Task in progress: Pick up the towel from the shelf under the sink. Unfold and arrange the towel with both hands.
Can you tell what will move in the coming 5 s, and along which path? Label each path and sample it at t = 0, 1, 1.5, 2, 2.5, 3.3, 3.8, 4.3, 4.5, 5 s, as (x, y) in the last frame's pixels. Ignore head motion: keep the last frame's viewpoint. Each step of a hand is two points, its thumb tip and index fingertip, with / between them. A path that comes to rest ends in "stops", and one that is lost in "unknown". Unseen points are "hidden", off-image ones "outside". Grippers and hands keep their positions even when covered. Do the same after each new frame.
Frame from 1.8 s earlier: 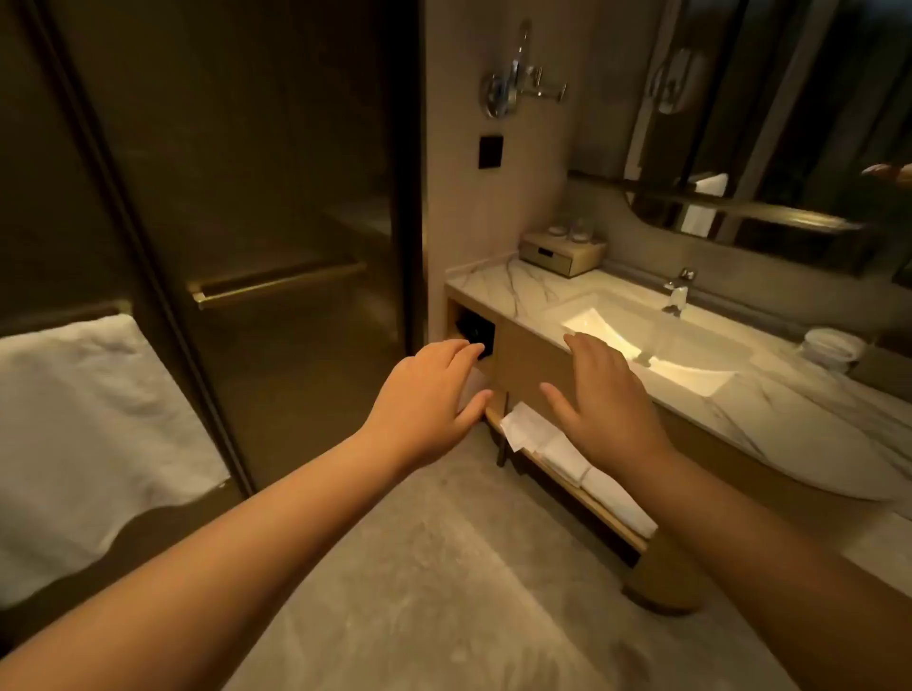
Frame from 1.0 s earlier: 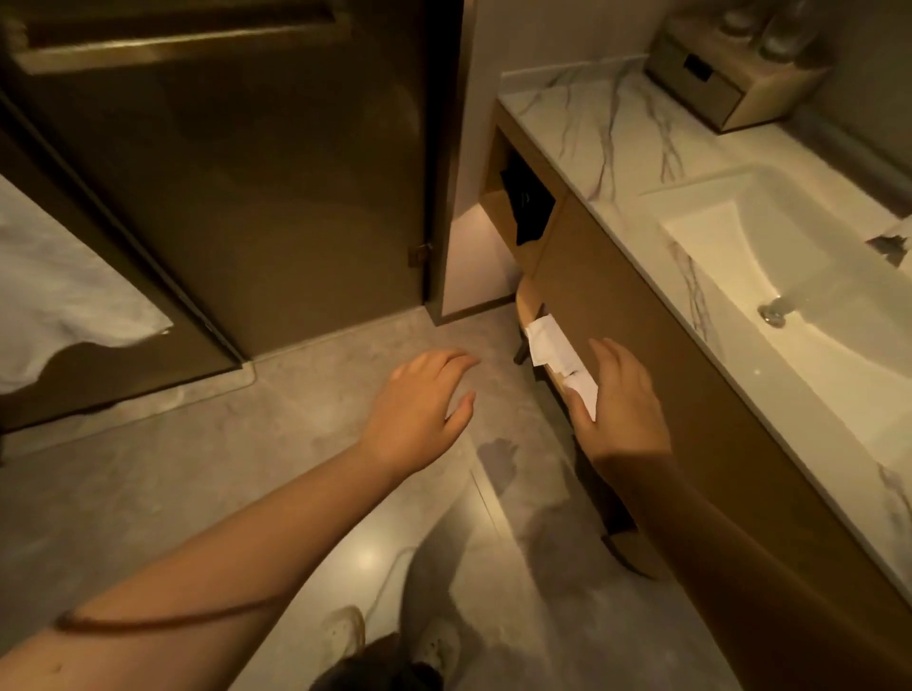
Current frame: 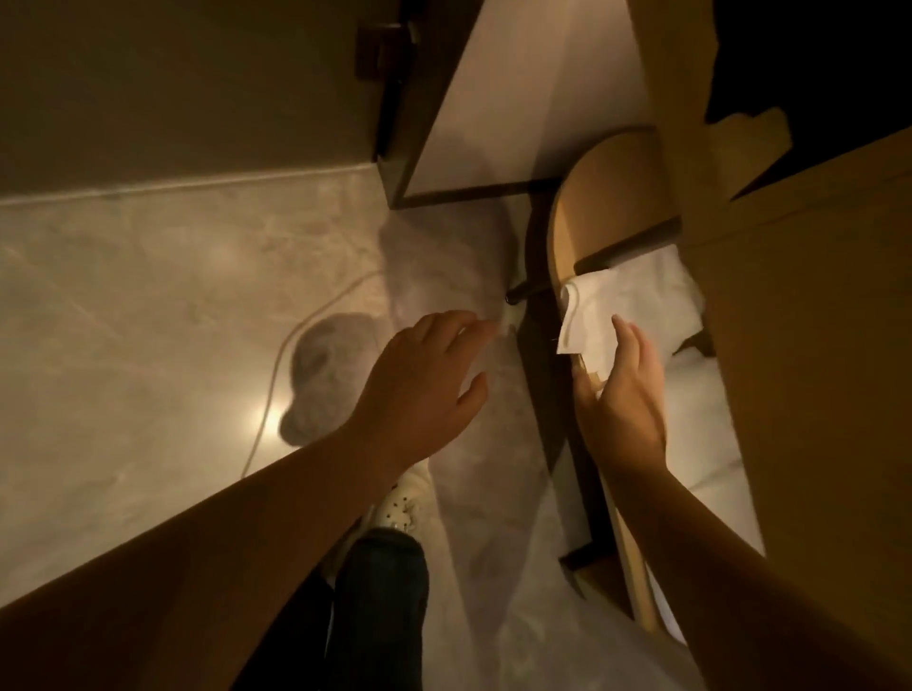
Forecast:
white towel: (627, 302) (627, 302) (621, 311) (610, 317) (605, 317) hidden hidden hidden hidden hidden
left hand: (486, 370)/(491, 320) (579, 299)/(573, 267) (569, 302)/(572, 294) (577, 310)/(566, 296) (575, 328)/(574, 307) unknown
right hand: (574, 361)/(618, 314) (580, 341)/(606, 316) (586, 340)/(595, 322) (587, 332)/(602, 316) (598, 334)/(631, 315) unknown

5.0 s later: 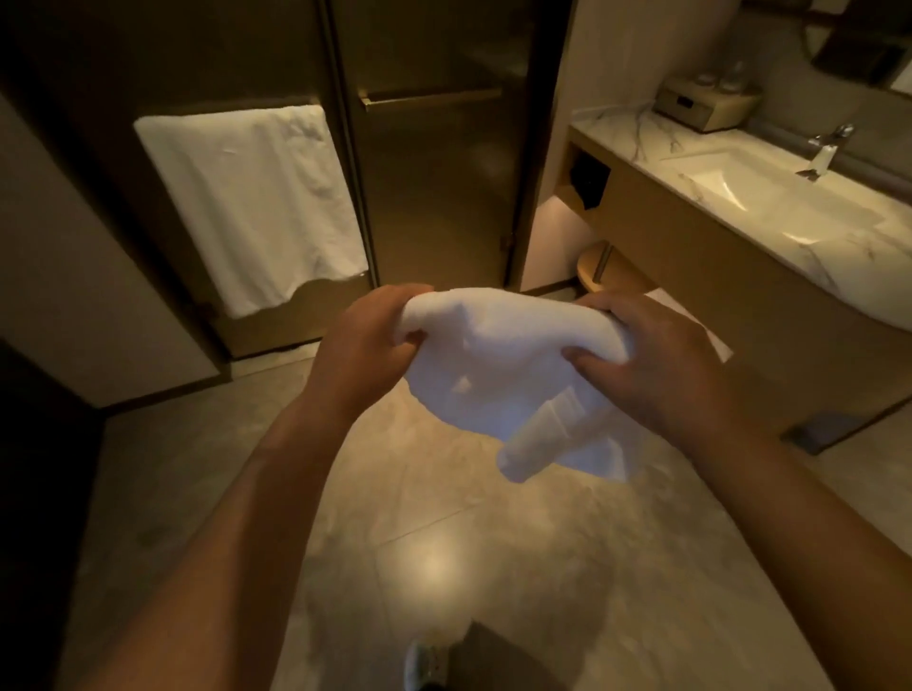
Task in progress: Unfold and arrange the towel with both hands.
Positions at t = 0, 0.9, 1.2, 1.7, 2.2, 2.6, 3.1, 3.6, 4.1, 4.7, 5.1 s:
white towel: (513, 373) (591, 500) (608, 536) (562, 523) (538, 547) (488, 519) (469, 580) (487, 607) (445, 551) (454, 632) (421, 620)
left hand: (421, 332)/(432, 294) (581, 538)/(570, 497) (524, 478)/(533, 462) (491, 417)/(496, 404) (490, 424)/(504, 410) (419, 410)/(438, 397) (428, 488)/(434, 401) (477, 486)/(487, 471) (409, 442)/(427, 431) (465, 524)/(479, 484) (446, 499)/(466, 480)
right hand: (565, 348)/(569, 304) (634, 433)/(651, 394) (637, 431)/(645, 413) (607, 482)/(618, 428) (571, 481)/(576, 457) (579, 530)/(573, 510) (494, 505)/(498, 474) (494, 527)/(504, 486) (569, 534)/(569, 493) (479, 512)/(500, 469) (540, 558)/(520, 481)

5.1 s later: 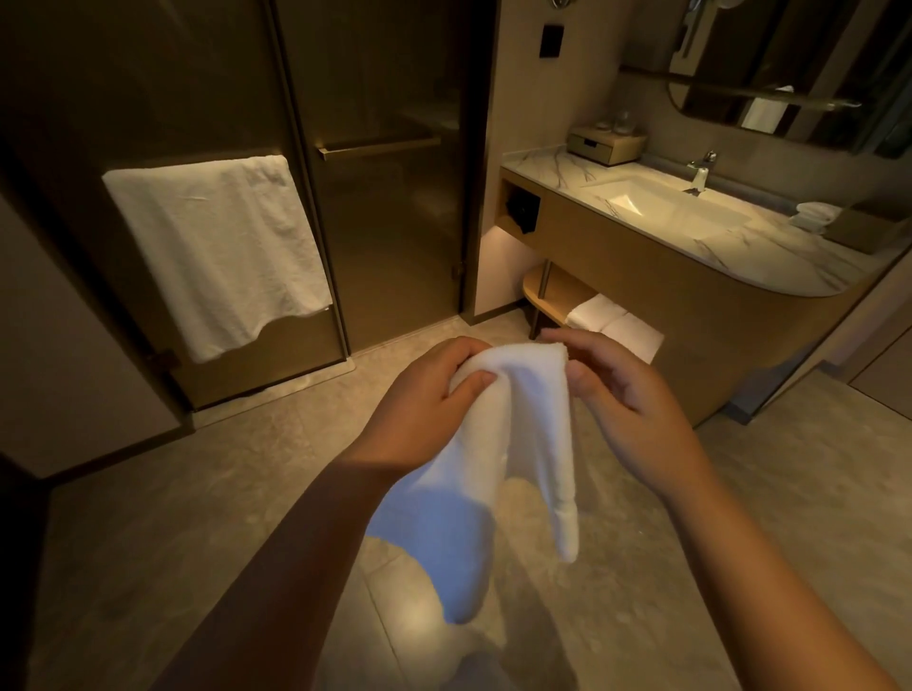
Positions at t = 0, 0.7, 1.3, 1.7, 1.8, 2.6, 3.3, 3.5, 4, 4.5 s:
white towel: (482, 459) (502, 466) (494, 448) (465, 465) (472, 469) (494, 438) (455, 444) (456, 458) (449, 473) (490, 458)
left hand: (488, 368)/(498, 357) (483, 357)/(482, 326) (486, 369)/(491, 363) (488, 344)/(494, 344) (485, 352)/(489, 350) (476, 348)/(475, 347) (435, 349)/(438, 345) (463, 359)/(468, 354) (458, 358)/(460, 355) (480, 400)/(473, 393)
right hand: (565, 360)/(542, 328) (525, 334)/(512, 322) (525, 332)/(516, 322) (509, 348)/(502, 332) (512, 343)/(501, 330) (522, 366)/(524, 341) (494, 360)/(484, 350) (469, 374)/(463, 357) (482, 352)/(474, 337) (504, 338)/(491, 330)

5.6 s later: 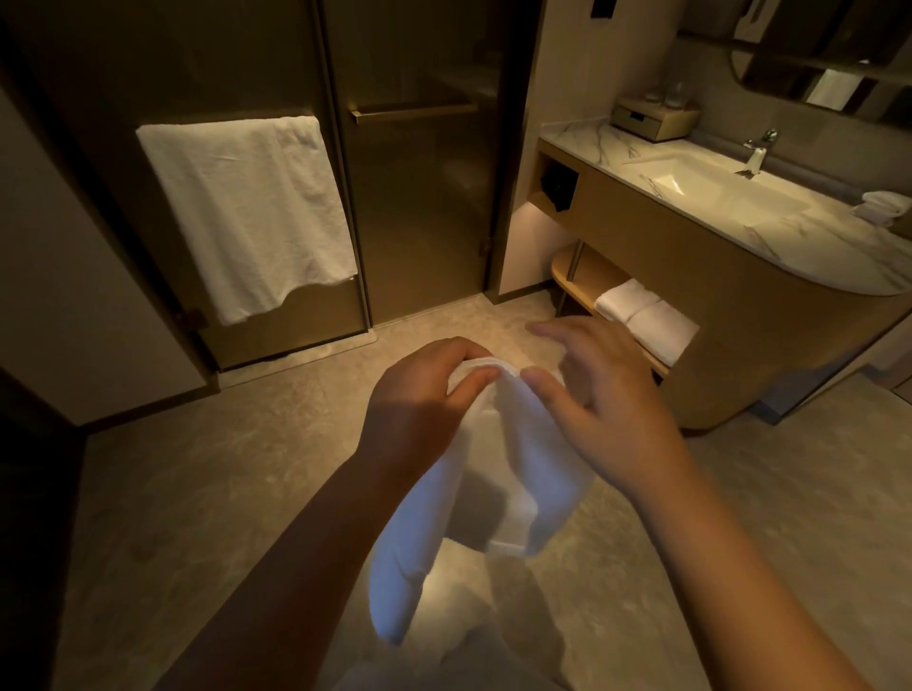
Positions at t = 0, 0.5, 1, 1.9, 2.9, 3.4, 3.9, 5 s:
white towel: (482, 477) (484, 455) (527, 423) (474, 466) (440, 489) (496, 442) (474, 458) (471, 465)
left hand: (490, 365)/(497, 366) (497, 368)/(497, 354) (487, 377)/(485, 388) (499, 367)/(488, 360) (497, 351)/(495, 352) (466, 343)/(468, 350) (510, 342)/(505, 347) (473, 360)/(493, 337)
right hand: (521, 363)/(522, 321) (534, 350)/(516, 337) (621, 299)/(611, 279) (518, 347)/(503, 341) (500, 378)/(491, 345) (538, 331)/(529, 325) (526, 352)/(517, 342) (478, 392)/(494, 350)

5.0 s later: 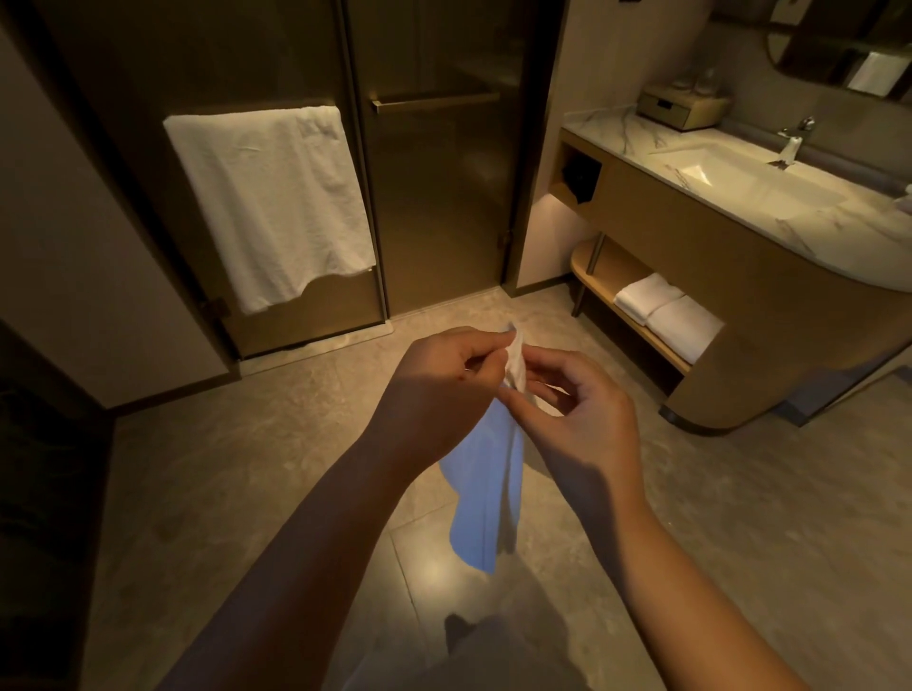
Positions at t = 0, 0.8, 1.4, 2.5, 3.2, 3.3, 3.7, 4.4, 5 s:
white towel: (489, 456) (495, 457) (512, 446) (620, 390) (585, 347) (569, 336) (526, 258) (534, 221) (504, 207)
left hand: (493, 350)/(513, 328) (462, 345)/(476, 346) (401, 350)/(410, 351) (468, 309)/(465, 312) (468, 288)/(466, 289) (463, 274)/(463, 277) (451, 218)/(454, 222) (469, 197)/(469, 201) (451, 200)/(451, 203)
right hand: (498, 383)/(515, 340) (552, 355)/(542, 347) (654, 352)/(645, 343) (755, 321)/(737, 320) (675, 287)/(662, 287) (653, 277)/(642, 277) (593, 227)/(588, 228) (569, 199)/(562, 202) (533, 190)/(526, 192)

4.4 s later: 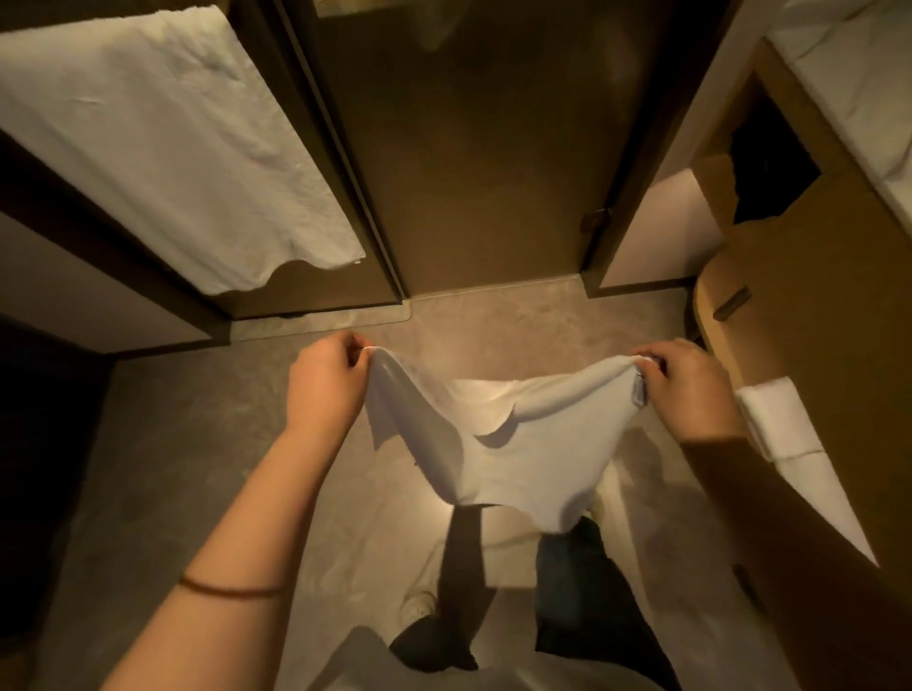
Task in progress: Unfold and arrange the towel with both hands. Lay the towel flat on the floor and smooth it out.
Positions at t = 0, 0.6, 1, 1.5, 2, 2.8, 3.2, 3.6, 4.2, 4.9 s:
white towel: (502, 439) (523, 279) (497, 280) (483, 342) (482, 352) (483, 352) (484, 349) (484, 350) (482, 355) (480, 374)
left hand: (367, 344)/(372, 347) (419, 248)/(421, 250) (426, 269)/(428, 269) (436, 329)/(439, 329) (442, 372)/(443, 371) (474, 366)/(470, 370) (476, 363)/(475, 357) (469, 364)/(469, 357) (456, 367)/(460, 366) (454, 397)/(453, 396)
right hand: (638, 359)/(624, 353) (612, 232)/(597, 231) (563, 253)/(558, 251) (536, 334)/(530, 330) (520, 377)/(516, 376) (517, 365)/(520, 359) (522, 352)/(521, 349) (519, 353)/(523, 354) (521, 357)/(522, 356) (514, 387)/(514, 385)

